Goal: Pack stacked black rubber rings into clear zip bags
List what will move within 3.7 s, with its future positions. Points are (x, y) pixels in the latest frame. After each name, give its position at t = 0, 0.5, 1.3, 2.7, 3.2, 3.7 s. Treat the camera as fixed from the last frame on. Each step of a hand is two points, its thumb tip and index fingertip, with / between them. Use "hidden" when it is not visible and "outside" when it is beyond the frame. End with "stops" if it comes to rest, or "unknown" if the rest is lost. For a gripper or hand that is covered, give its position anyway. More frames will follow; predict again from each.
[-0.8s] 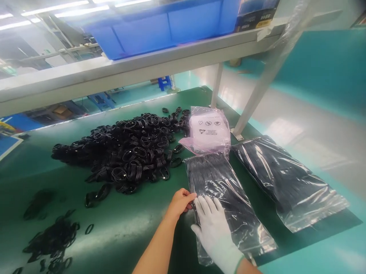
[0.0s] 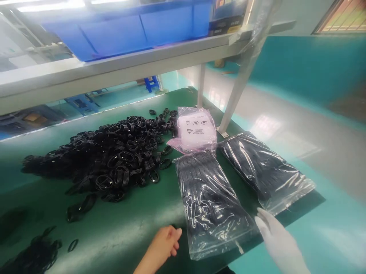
clear zip bag filled with black rings: (210, 202) (211, 199) (210, 201) (210, 193) (213, 197) (214, 201)
left hand: (184, 226)/(180, 239) (199, 243)/(194, 256) (210, 256)/(199, 269) (279, 227)/(274, 225) (280, 229)/(274, 226) (288, 225)/(277, 225)
right hand: (255, 217)/(255, 210) (249, 220)/(257, 224) (259, 211)/(258, 217) unknown

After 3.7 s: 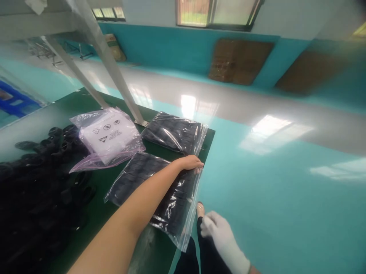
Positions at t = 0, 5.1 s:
clear zip bag filled with black rings: (157, 194) (181, 135)
left hand: (204, 167)/(201, 172) outside/(30, 267)

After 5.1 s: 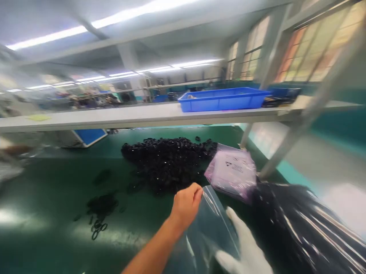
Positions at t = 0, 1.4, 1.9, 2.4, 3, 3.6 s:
empty clear zip bag: (205, 232) (173, 264) (175, 267) (180, 262) (165, 253) (164, 257)
left hand: (200, 192)/(203, 198) (212, 260)/(211, 262) (209, 261)/(211, 268) (178, 235)/(181, 238) (195, 246)/(196, 253) (161, 255)/(160, 234)

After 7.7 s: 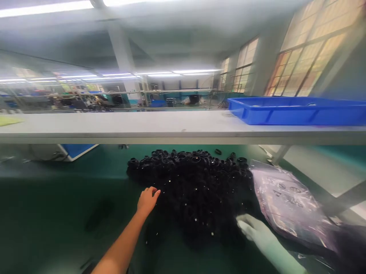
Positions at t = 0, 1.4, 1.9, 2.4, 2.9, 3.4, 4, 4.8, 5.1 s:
large pile of black rubber rings: (192, 190) (197, 179) (193, 204) stops
left hand: (157, 191)/(156, 193) (189, 152)/(185, 155) (196, 167)/(191, 172) (169, 184)/(168, 179) outside outside outside outside outside
right hand: (237, 223)/(235, 225) (219, 160)/(218, 166) (214, 176)/(207, 180) (211, 178)/(218, 177) outside outside outside/(233, 263) outside outside

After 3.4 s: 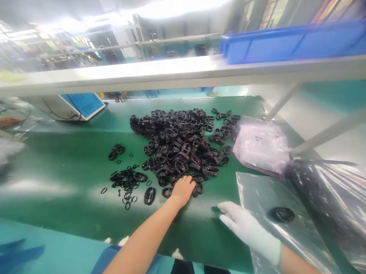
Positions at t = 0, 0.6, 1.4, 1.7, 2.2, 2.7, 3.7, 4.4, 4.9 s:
stack of black rubber rings: hidden (196, 181) (199, 216) (199, 224) (204, 220) (202, 211) (208, 211) (207, 211) (204, 210)
small bundle of black rubber rings: hidden hidden (166, 211) (166, 211) (170, 210) (185, 227) hidden hidden hidden
left hand: (188, 188)/(195, 184) (181, 210)/(182, 205) (192, 208)/(204, 203) (194, 211)/(205, 209) (171, 207)/(173, 200) (177, 234)/(189, 211) (204, 225)/(206, 199) (197, 211)/(197, 201) (201, 211)/(199, 200)
right hand: (225, 216)/(220, 208) (195, 190)/(202, 175) (196, 222)/(193, 209) (199, 230)/(192, 216) (209, 215)/(199, 210) (200, 215)/(203, 208) (209, 211)/(208, 203) (206, 212)/(208, 203) (204, 211)/(206, 204)

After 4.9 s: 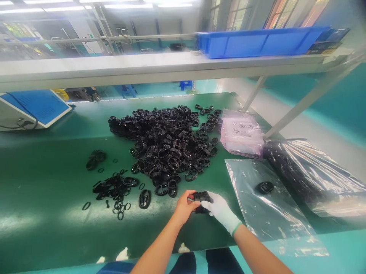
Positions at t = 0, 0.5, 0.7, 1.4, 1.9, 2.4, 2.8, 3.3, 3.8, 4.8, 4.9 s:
stack of black rubber rings: (201, 201) (201, 200) (201, 201) (200, 201) (200, 201) (200, 202) (198, 200) (198, 203) (195, 204) stops
small bundle of black rubber rings: (172, 188) (172, 188) (172, 188) (172, 188) (175, 186) (192, 203) hidden hidden hidden hidden hidden
small bundle of black rubber rings: (162, 190) (162, 190) (162, 190) (162, 190) (162, 190) (162, 190) (162, 190) (179, 200) (185, 204) hidden hidden
left hand: (199, 203)/(196, 193) (198, 204)/(195, 194) (196, 199)/(195, 194) (197, 216)/(197, 193) (178, 196)/(179, 196) (194, 193)/(190, 202) (194, 194)/(191, 203) (179, 202)/(177, 194) (189, 206)/(186, 199) (191, 222)/(187, 198) (190, 220)/(187, 197)
right hand: (202, 201)/(202, 195) (202, 203)/(202, 197) (200, 206)/(202, 196) (200, 205)/(204, 192) (198, 205)/(204, 192) (199, 204)/(205, 192) (196, 206)/(206, 194) (195, 205)/(206, 195) (195, 206)/(205, 192) (191, 213)/(209, 192) (190, 212)/(208, 191)

